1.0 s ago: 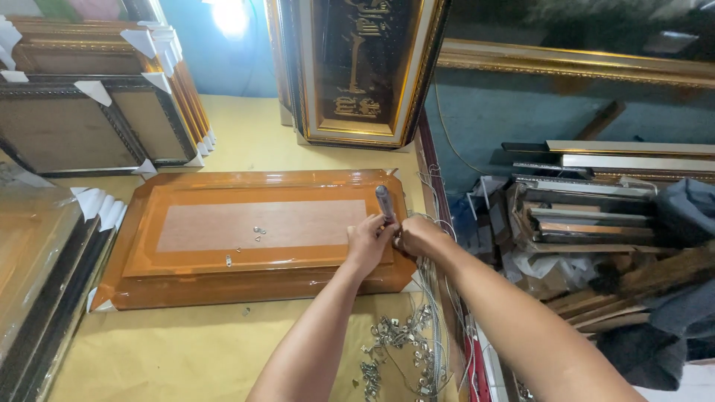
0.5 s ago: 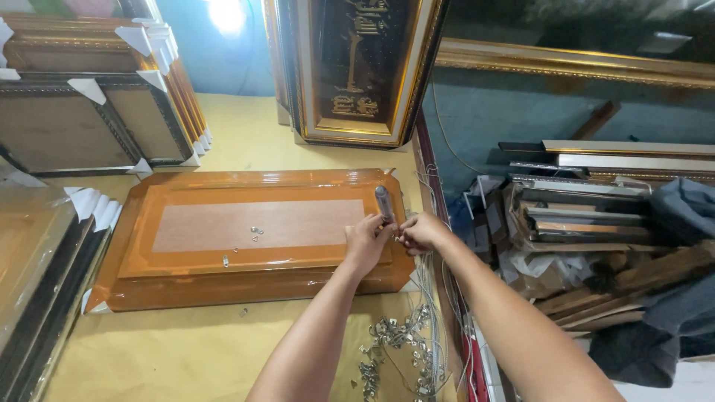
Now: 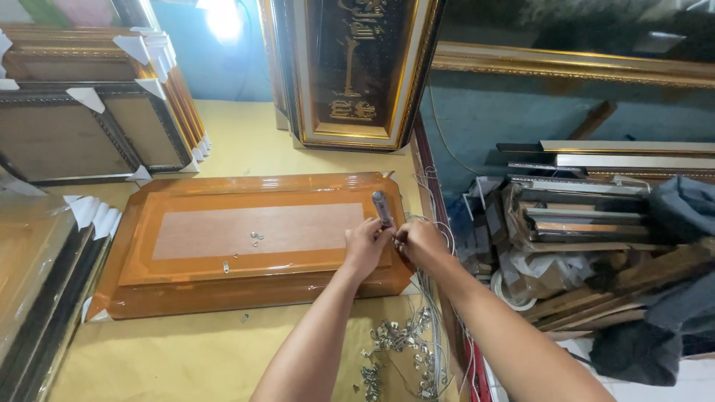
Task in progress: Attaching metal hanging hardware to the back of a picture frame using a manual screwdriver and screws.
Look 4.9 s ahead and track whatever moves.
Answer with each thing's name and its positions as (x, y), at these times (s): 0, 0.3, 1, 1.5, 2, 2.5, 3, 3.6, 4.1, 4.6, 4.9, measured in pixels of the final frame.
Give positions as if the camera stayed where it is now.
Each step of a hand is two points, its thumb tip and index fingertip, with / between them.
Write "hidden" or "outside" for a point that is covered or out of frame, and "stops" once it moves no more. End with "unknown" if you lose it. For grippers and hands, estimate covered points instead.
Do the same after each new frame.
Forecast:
screwdriver with translucent handle: (383, 212) (384, 212) (385, 214) (387, 207) (396, 205) (408, 214) (404, 219) (408, 225) (408, 219) (416, 219) (409, 221)
left hand: (394, 231)/(391, 232) (397, 231)/(393, 231) (396, 230)/(392, 232) (398, 229)/(395, 231) (393, 235)/(396, 229) (396, 236)/(400, 230) (398, 252)/(394, 245) (401, 271)/(398, 254) stops
right hand: (400, 248)/(396, 244) (402, 247)/(399, 241) (402, 247)/(396, 243) (406, 252)/(401, 250) (404, 250)/(401, 248) (407, 210)/(399, 209) (405, 215)/(409, 212) (414, 220)/(411, 220) (411, 211)/(408, 219) (429, 215)/(412, 212) (400, 205)/(414, 215)

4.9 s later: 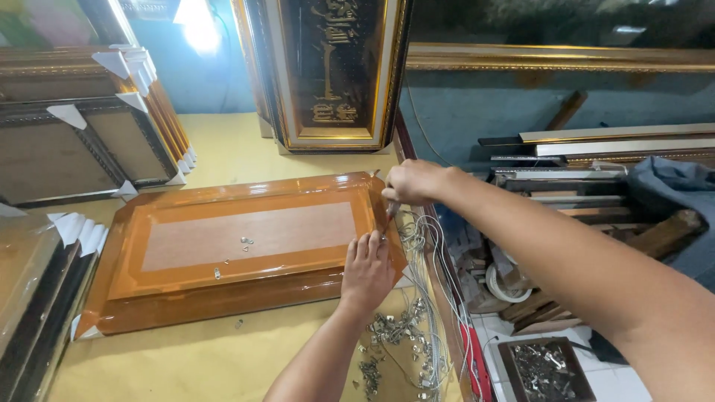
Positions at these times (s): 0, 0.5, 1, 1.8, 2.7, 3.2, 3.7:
screwdriver with translucent handle: (392, 210) (393, 209) (390, 213) (395, 207) (393, 205) (411, 204) (439, 252)
left hand: (388, 265)/(384, 241) (390, 264)/(385, 241) (389, 264)/(384, 240) (388, 267)/(385, 242) (388, 268)/(383, 243) (372, 230)/(371, 235) (387, 235)/(387, 229)
right hand: (382, 195)/(397, 204) (379, 193)/(387, 197) (379, 209)/(393, 209) (394, 207)/(391, 189) (389, 194)/(407, 198) (418, 200)/(423, 208) (453, 253)/(441, 257)

